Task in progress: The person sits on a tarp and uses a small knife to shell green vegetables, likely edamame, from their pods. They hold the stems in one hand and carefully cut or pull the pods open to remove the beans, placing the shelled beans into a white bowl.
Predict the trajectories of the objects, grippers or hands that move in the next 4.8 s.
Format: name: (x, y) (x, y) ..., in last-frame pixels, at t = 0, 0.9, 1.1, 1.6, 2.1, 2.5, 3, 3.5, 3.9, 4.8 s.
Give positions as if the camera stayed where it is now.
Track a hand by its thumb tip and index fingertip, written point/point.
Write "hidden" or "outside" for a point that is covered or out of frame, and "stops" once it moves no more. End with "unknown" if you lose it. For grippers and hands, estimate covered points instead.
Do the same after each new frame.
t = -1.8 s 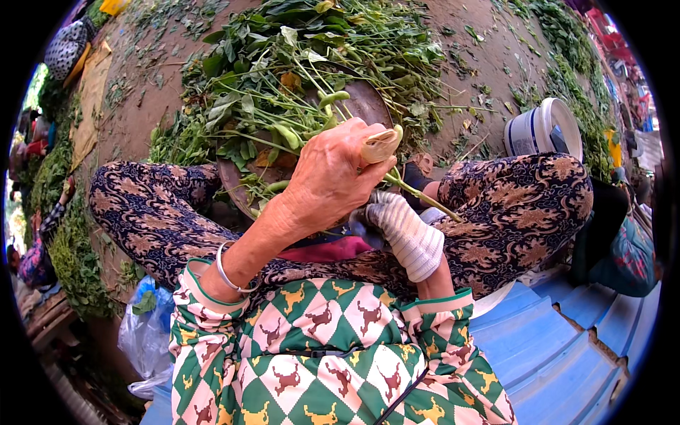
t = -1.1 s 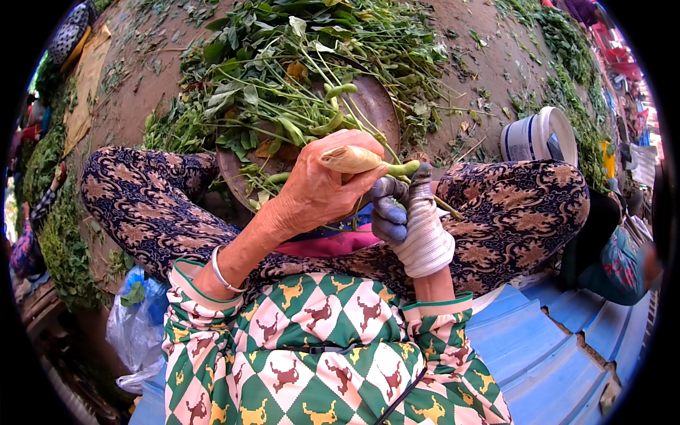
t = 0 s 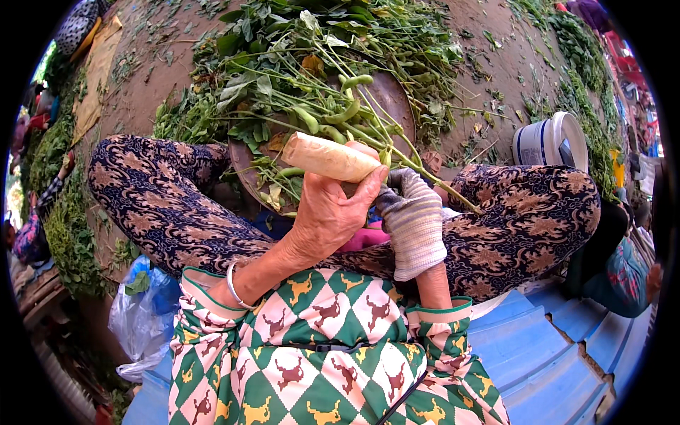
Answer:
pale beige handle-shaped roll: (331, 158) (321, 136) (332, 147) (332, 141) (243, 129) (331, 126) (357, 131) (326, 135) (333, 137) (320, 141)
leafy edamame stalk with pods: (342, 119) (342, 119) (342, 119) (353, 118) (342, 117) (347, 109) (342, 95) (348, 97) (366, 107) (390, 127)
left hand: (381, 171)/(379, 167) (375, 166)/(374, 163) (382, 175)/(379, 169) (389, 175)/(387, 170) (322, 139)/(321, 129) (353, 126)/(351, 117) (382, 144)/(377, 132) (370, 146)/(369, 140) (381, 156)/(379, 152) (364, 155)/(366, 157)
right hand: (373, 184)/(384, 184) (390, 177)/(374, 191) (379, 174)/(376, 191) (400, 163)/(387, 173) (402, 174)/(388, 179) (404, 187)/(382, 166) (414, 138)/(385, 159) (374, 152)/(377, 163) (373, 177)/(388, 180) (369, 177)/(382, 180)

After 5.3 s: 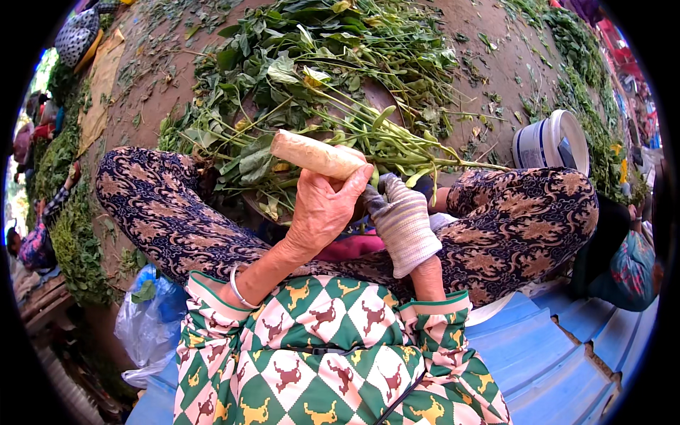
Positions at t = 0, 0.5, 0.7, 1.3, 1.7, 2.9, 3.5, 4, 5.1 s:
pale beige handle-shaped roll: (319, 156) (308, 148) (303, 138) (310, 152) (278, 125) (284, 162) (289, 155) (286, 153) (276, 162)
leafy edamame stalk with pods: (377, 141) (377, 141) (377, 141) (377, 141) (368, 133) (365, 142) (367, 143) (367, 143) (352, 145)
left hand: (367, 170)/(364, 164) (357, 166)/(357, 162) (356, 159)/(357, 157) (362, 173)/(359, 167) (329, 139)/(332, 134) (338, 175)/(336, 167) (338, 175)/(338, 171) (334, 174)/(333, 171) (324, 160)/(319, 152)
right hand: (360, 191)/(375, 189) (378, 177)/(362, 190) (383, 171)/(359, 193) (381, 179)/(365, 191) (383, 189)/(364, 201) (340, 194)/(351, 194) (338, 190)/(343, 202) (351, 182)/(343, 203) (340, 217)/(326, 223)

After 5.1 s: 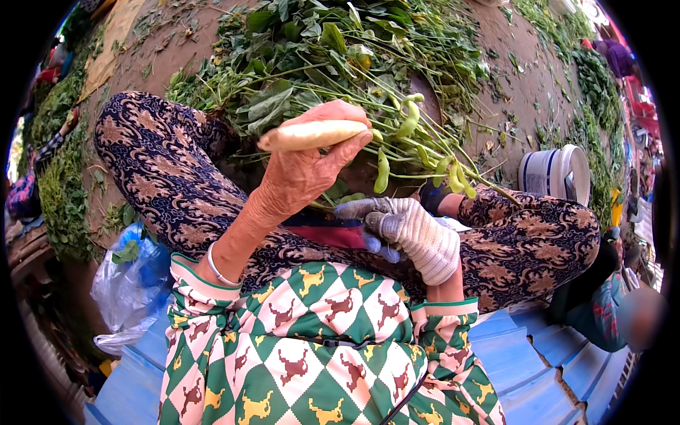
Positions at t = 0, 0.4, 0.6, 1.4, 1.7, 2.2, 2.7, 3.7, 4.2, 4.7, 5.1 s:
pale beige handle-shaped roll: (313, 135) (322, 140) (311, 124) (309, 126) (299, 123) (316, 130) (313, 148) (304, 105) (300, 114) (305, 127) (309, 132)
leafy edamame stalk with pods: (402, 135) (401, 118) (400, 117) (407, 126) (407, 126) (407, 126) (407, 126) (432, 130) (423, 128) stops
left hand: (366, 144)/(363, 134) (359, 145)/(365, 138) (354, 140)/(359, 134) (366, 142)/(363, 139) (355, 142)/(350, 138) (356, 147)/(351, 145) (358, 158)/(360, 154) (368, 139)/(370, 139) (364, 143)/(368, 140) (365, 142)/(365, 137) (369, 147)/(365, 142)
right hand: (371, 205)/(350, 209) (369, 154)/(351, 172) (352, 206)/(335, 217) (363, 165)/(373, 164) (351, 165)/(363, 161) (357, 164)/(360, 167) (366, 167)/(356, 180) (384, 168)/(379, 184) (377, 170)/(384, 169) (362, 163)/(365, 160) (361, 172)/(366, 165)

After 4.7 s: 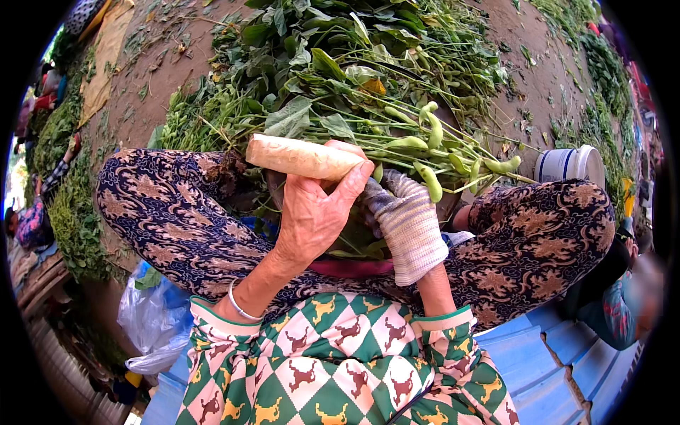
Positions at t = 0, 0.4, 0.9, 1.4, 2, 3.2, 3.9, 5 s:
pale beige handle-shaped roll: (305, 158) (310, 162) (305, 156) (304, 155) (408, 64) (329, 192) (353, 203) (341, 179)
leafy edamame stalk with pods: (419, 148) (419, 148) (419, 148) (419, 148) (409, 148) (402, 191) (407, 199) (407, 199)
left hand: (365, 168)/(365, 163) (369, 172)/(365, 167) (363, 172)/(365, 167) (359, 177)/(359, 172) (432, 109)/(420, 108) (392, 215)/(390, 206) (396, 221)/(390, 211) (386, 205)/(385, 196)
right hand: (365, 185)/(369, 180) (366, 192)/(371, 184) (366, 179)/(362, 195) (376, 181)/(360, 201) (388, 205)/(372, 212) (392, 226)/(386, 225) (383, 222)/(388, 217) (381, 210)/(384, 215)

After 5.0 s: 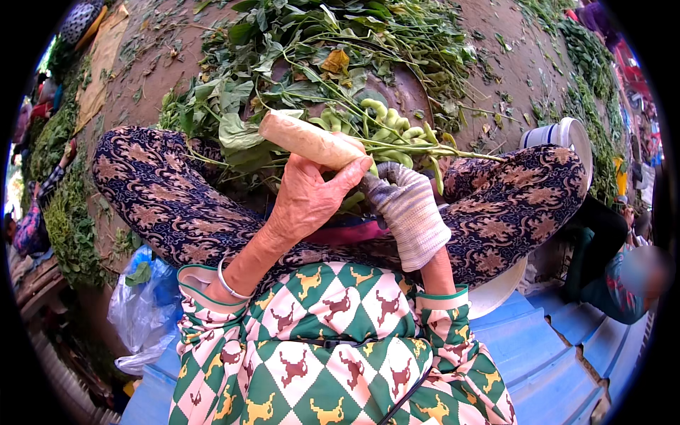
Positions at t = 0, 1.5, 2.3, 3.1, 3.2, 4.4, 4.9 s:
pale beige handle-shaped roll: (311, 141) (283, 139) (287, 136) (286, 136) (286, 136) (373, 54) (406, 62)
leafy edamame stalk with pods: (369, 137) (380, 140) (385, 147) (377, 145) (377, 145) (366, 139) (366, 139)
handful of shelled green beans: hidden (530, 274) (486, 282) (473, 286) (474, 284) hidden hidden
left hand: (358, 163)/(357, 156) (342, 156)/(343, 153) (329, 149)/(328, 143) (326, 147)/(323, 143) (327, 147)/(324, 143) (411, 110)/(408, 105) (438, 110)/(424, 118)
right hand: (357, 176)/(362, 184) (548, 263)/(539, 250) (500, 277)/(498, 265) (487, 275)/(486, 268) (488, 275)/(487, 269) (579, 250)/(565, 224) (423, 163)/(402, 175)

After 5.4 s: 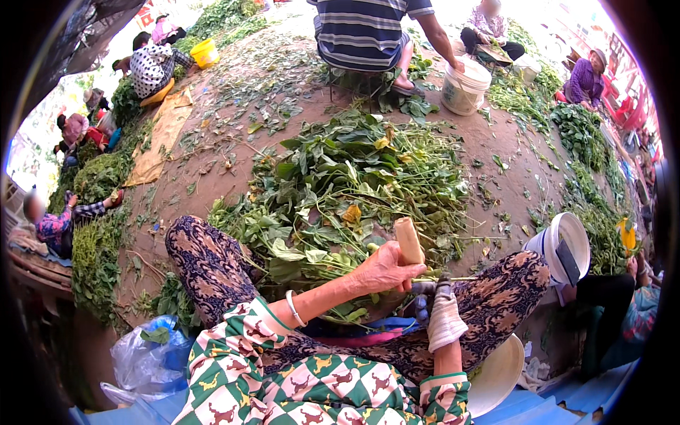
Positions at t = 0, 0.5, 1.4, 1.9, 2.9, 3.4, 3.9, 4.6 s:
pale beige handle-shaped roll: (408, 242) (407, 284) (370, 238) (350, 249) (354, 251) (354, 258) (390, 221) (376, 235)
leafy edamame stalk with pods: (367, 266) (354, 267) (367, 202) (374, 225) stops
left hand: (425, 268)/(421, 269) (417, 292)/(415, 284) (379, 250)/(376, 244) (387, 260)/(388, 259) (388, 262)/(388, 261) (388, 271)/(388, 267) (399, 250)/(394, 247) (402, 253)/(405, 250)
right hand: (443, 276)/(417, 289) (425, 283)/(422, 296) (404, 254)/(408, 258) (388, 281)/(400, 280) (389, 272)/(388, 283) (391, 273)/(382, 280) (387, 277)/(380, 281) (397, 286)/(390, 278)

